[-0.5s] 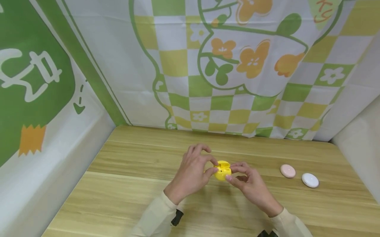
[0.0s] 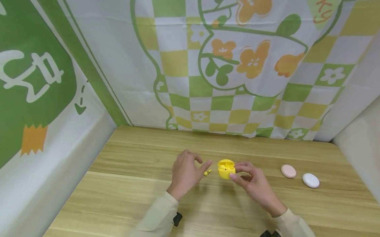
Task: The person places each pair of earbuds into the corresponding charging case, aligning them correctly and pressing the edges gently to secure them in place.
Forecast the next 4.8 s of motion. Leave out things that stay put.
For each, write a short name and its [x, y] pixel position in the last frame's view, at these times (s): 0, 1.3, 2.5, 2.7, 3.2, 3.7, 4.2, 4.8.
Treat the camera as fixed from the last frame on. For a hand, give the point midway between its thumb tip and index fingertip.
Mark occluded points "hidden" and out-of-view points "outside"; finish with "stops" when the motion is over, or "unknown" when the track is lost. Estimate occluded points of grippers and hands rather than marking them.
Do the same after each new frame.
yellow earbud: [207, 172] [209, 171] [208, 172] [207, 169] [209, 161] [220, 161] [225, 163] [225, 162]
left hand: [202, 163] [203, 173] [199, 173] [199, 170] [202, 160] [213, 160] [218, 162] [217, 162]

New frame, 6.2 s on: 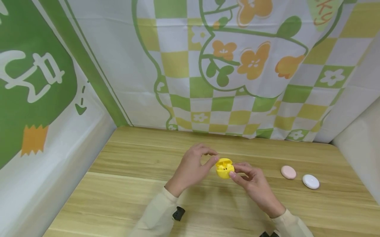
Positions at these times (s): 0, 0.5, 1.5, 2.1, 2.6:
left hand: [213, 156] [214, 161] [215, 169] [215, 171] unknown

